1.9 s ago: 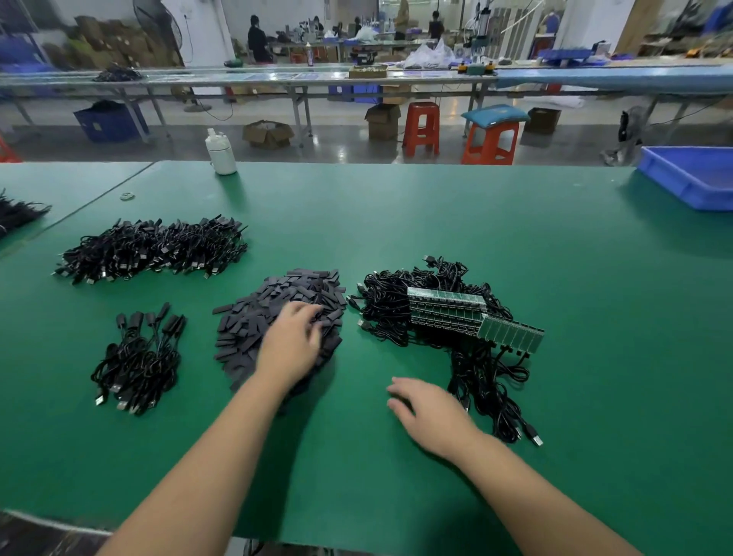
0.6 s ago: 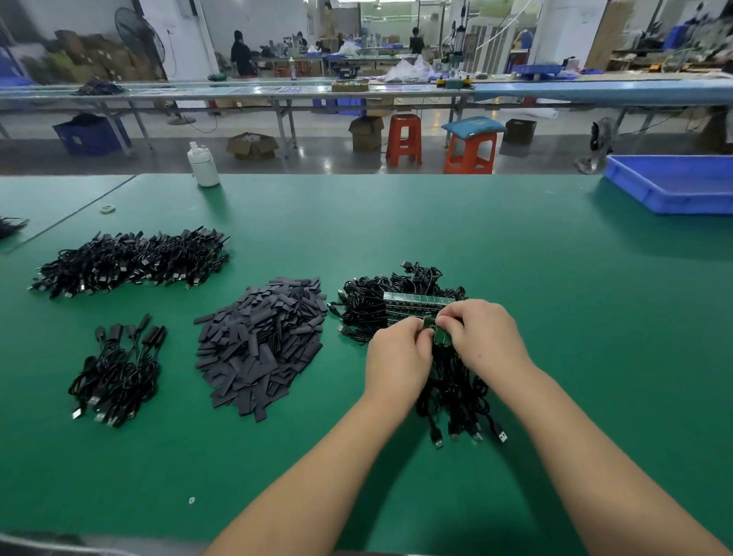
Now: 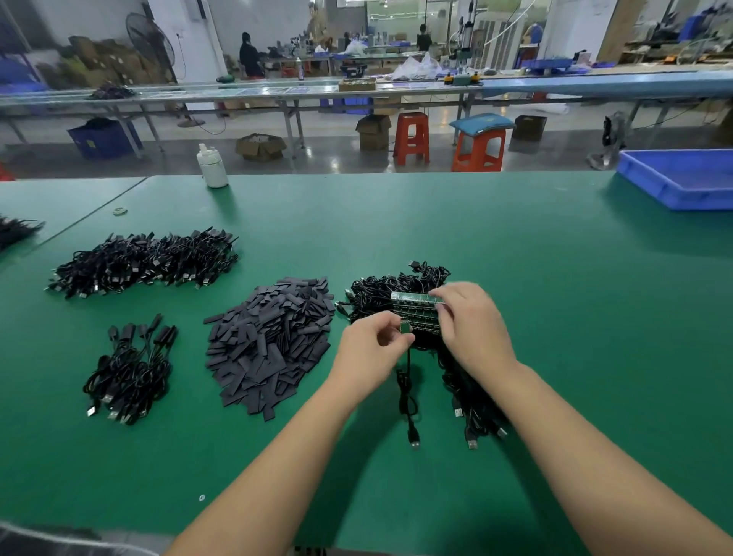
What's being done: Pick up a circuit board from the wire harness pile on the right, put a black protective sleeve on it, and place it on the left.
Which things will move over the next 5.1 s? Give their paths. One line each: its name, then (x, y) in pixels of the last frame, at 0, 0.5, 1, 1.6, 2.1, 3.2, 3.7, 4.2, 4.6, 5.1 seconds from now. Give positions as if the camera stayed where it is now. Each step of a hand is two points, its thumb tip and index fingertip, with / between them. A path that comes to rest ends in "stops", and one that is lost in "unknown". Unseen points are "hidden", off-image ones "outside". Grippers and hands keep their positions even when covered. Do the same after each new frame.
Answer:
black USB cable with circuit board: (407, 384) (415, 415) (419, 427) (424, 433) (423, 427) (427, 435) (426, 437) stops
black protective sleeve: hidden hidden (268, 365) (353, 391) (358, 399) (364, 400) (364, 403) stops
left hand: (411, 334)/(399, 341) (356, 341)/(363, 343) (271, 365)/(266, 361) (356, 394)/(361, 383) (354, 403)/(363, 396) (361, 400)/(367, 391) (365, 403)/(370, 389) (365, 404)/(370, 395) stops
right hand: (441, 305)/(433, 291) (392, 359)/(379, 368) (392, 381)/(381, 394) (381, 400)/(371, 397) (387, 396)/(377, 393) (387, 403)/(379, 397) stops

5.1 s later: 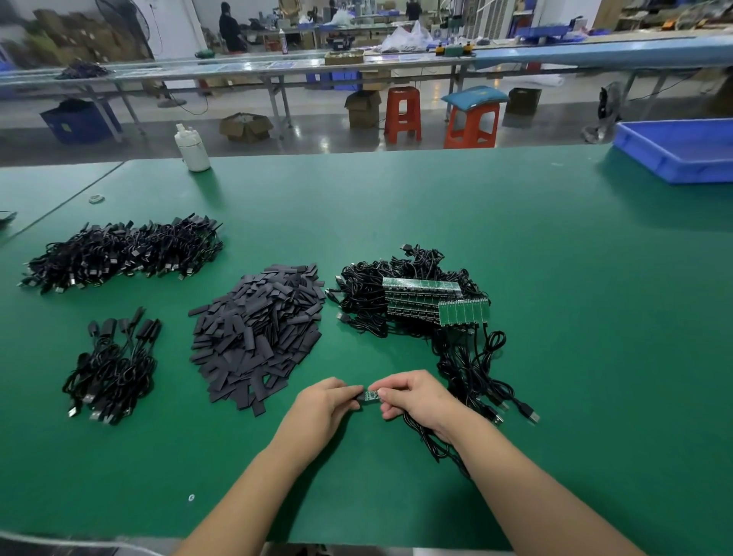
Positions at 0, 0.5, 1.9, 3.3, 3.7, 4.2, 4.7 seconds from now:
black USB cable with circuit board: (423, 430) (424, 433) (417, 430) (406, 444) (405, 441) (313, 372) (151, 365)
black protective sleeve: (360, 397) (359, 401) (365, 395) (365, 396) (366, 375) (327, 302) (171, 332)
left hand: (358, 400)/(363, 386) (358, 405)/(362, 389) (363, 394)/(366, 383) (365, 397)/(371, 386) (355, 386)/(358, 342) (320, 366)/(323, 361) (153, 372)/(140, 369)
right hand: (380, 394)/(371, 391) (380, 396)/(369, 393) (375, 394)/(367, 400) (375, 396)/(367, 405) (376, 384)/(370, 392) (368, 325)/(364, 317) (460, 314)/(456, 292)

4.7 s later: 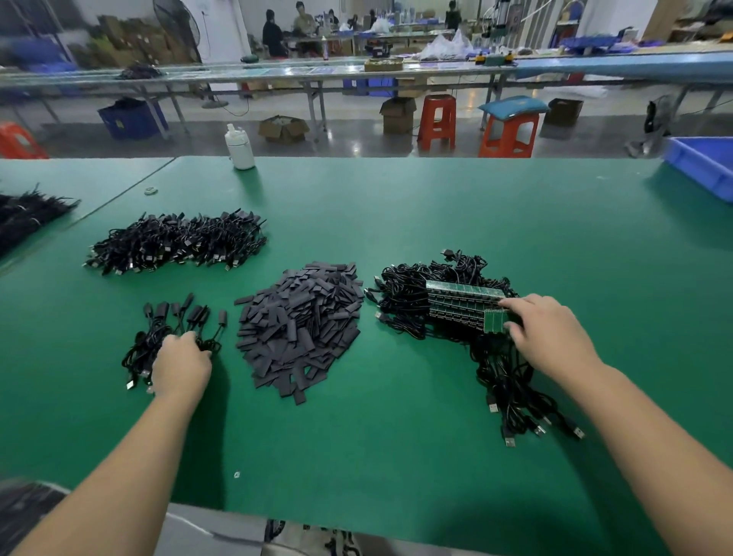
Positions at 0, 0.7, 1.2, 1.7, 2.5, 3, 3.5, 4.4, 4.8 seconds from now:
green circuit board strip with cables: (496, 321) (489, 332) (483, 323) (516, 303) (521, 312) stops
black USB cable with circuit board: hidden hidden (476, 370) (447, 357) (455, 381) (455, 408) (452, 427) (457, 431) (458, 431)
black protective sleeve: hidden hidden hidden hidden hidden (294, 373) (360, 360) (396, 386) (396, 389)
left hand: (203, 354)/(191, 350) (334, 327)/(343, 316) (475, 325)/(463, 345) (433, 296)/(435, 316) (415, 313)/(420, 323) (288, 380)/(305, 368) (353, 365)/(367, 361) (392, 387)/(401, 378) (396, 392)/(405, 380)
right hand: (506, 321)/(502, 299) (488, 322)/(486, 323) (480, 316)/(476, 322) (518, 288)/(512, 292) (434, 327)/(424, 348) (435, 346)/(422, 360) (422, 379)/(414, 395) (420, 399)/(417, 386) (418, 400)/(415, 388)

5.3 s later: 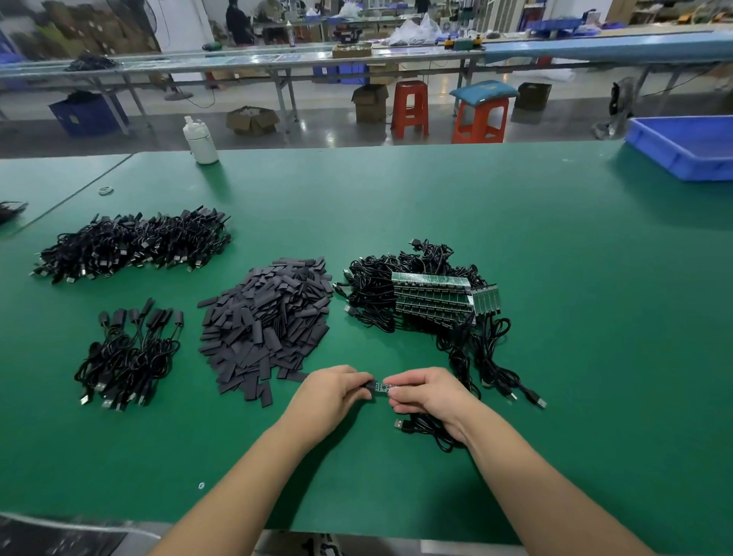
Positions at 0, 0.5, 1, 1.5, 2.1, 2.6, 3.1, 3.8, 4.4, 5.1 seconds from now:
green circuit board strip with cables: (486, 299) (486, 299) (486, 299) (486, 299) (486, 299) (486, 299) (486, 299) (486, 299) (486, 299) (468, 310)
black USB cable with circuit board: (427, 424) (427, 425) (430, 428) (431, 431) (431, 433) (432, 435) (399, 424) (368, 405) (169, 353) (168, 359)
black protective sleeve: (369, 387) (376, 392) (376, 390) (380, 394) (384, 396) (390, 390) (392, 340) (390, 313) (176, 318) (178, 320)
left hand: (371, 388)/(374, 376) (381, 395)/(382, 385) (379, 390)/(384, 382) (384, 395)/(391, 386) (388, 394)/(392, 380) (383, 398)/(391, 379) (397, 380)/(392, 360) (379, 386)/(381, 385) (173, 364)/(158, 359) (301, 326)/(311, 312)
right hand: (388, 395)/(384, 385) (387, 399)/(383, 387) (387, 389)/(384, 389) (388, 395)/(383, 386) (394, 397)/(385, 393) (395, 397)/(386, 392) (394, 356)/(388, 349) (392, 328)/(384, 322) (491, 294)/(513, 267) (464, 307)/(470, 299)

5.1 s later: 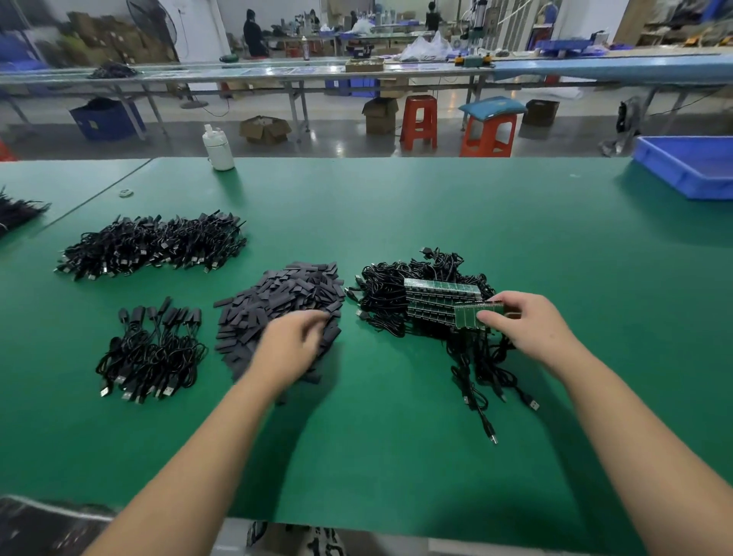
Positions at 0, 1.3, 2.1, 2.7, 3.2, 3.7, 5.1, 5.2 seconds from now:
green circuit board strip with cables: (479, 315) (494, 298) (490, 306) stops
black USB cable with circuit board: (460, 373) (432, 372) (434, 387) (428, 402) (445, 432) (449, 429) (455, 442) (455, 443)
black protective sleeve: hidden hidden hidden hidden (313, 375) (349, 353) (372, 392) (374, 390)
left hand: (317, 326)/(327, 313) (438, 320)/(429, 330) (383, 325)/(385, 323) (307, 378)/(309, 373) (312, 382)/(308, 373) (353, 358)/(362, 350) (372, 395)/(380, 381) (373, 394)/(380, 381)
right hand: (475, 312)/(481, 305) (473, 298)/(476, 298) (401, 341)/(391, 349) (392, 359)/(382, 375) (407, 388)/(401, 398) (408, 393)/(403, 379) (400, 404)/(396, 388) (401, 401)/(397, 385)

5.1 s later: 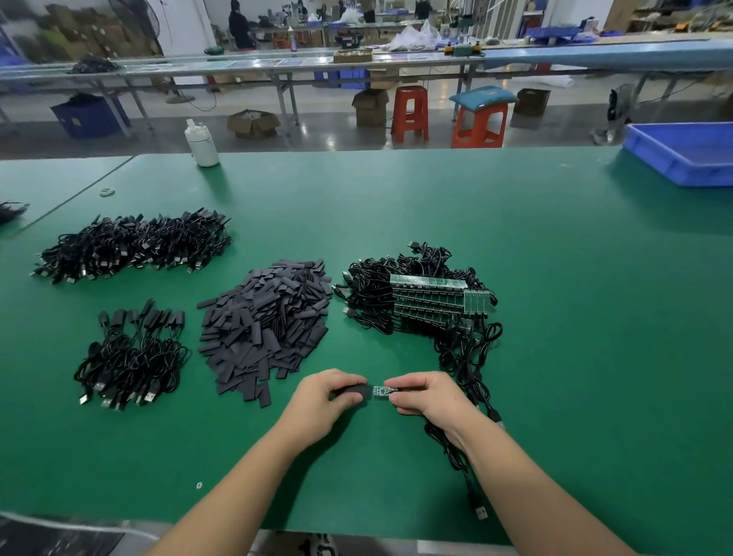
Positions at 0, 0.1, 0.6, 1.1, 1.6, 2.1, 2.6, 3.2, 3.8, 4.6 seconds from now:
black protective sleeve: (359, 392) (361, 390) (364, 387) (367, 392) (368, 389) (370, 396) (376, 388) (378, 388) (380, 395) (385, 396)
left hand: (359, 396)/(367, 381) (359, 395)/(367, 381) (366, 394)/(370, 377) (368, 399)/(375, 380) (370, 396)/(373, 376) (370, 402)/(378, 389) (377, 393)/(384, 377) (381, 392)/(388, 381) (386, 392)/(388, 383) (384, 398)/(390, 394)
right hand: (388, 403)/(383, 388) (388, 401)/(384, 385) (392, 396)/(389, 381) (392, 397)/(387, 382) (389, 400)/(385, 383) (389, 404)/(384, 388) (390, 396)/(389, 388) (391, 388)/(385, 391) (389, 395)/(385, 401) (391, 398)/(382, 401)

